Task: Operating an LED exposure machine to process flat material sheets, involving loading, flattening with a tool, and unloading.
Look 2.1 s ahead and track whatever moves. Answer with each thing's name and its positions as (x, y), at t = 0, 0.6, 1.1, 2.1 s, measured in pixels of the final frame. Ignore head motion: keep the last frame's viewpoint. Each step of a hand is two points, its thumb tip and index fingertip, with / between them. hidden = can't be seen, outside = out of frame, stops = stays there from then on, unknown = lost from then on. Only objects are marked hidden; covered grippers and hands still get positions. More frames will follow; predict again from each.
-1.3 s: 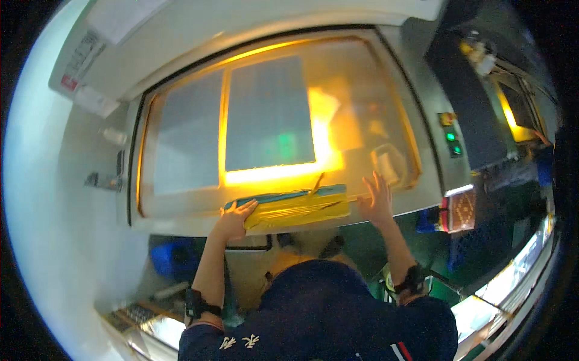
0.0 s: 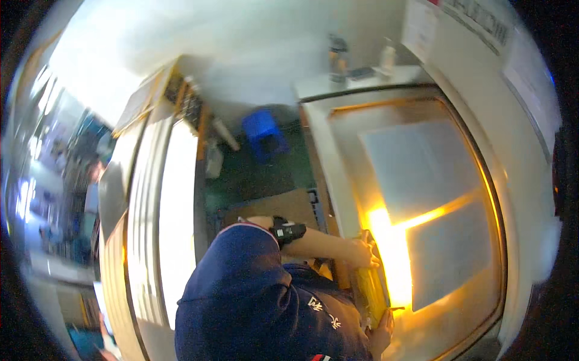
yellow flattening squeegee: (371, 280) (365, 271) (358, 273) hidden
metal exposure frame lid with clear film: hidden hidden (436, 213) (407, 202)
left hand: (353, 268)/(374, 266) (318, 264)/(336, 245) (300, 228)/(313, 219) (325, 152)/(340, 146)
right hand: (365, 327)/(386, 309) (387, 307)/(400, 293) (371, 287)/(387, 285) (341, 249)/(350, 262)

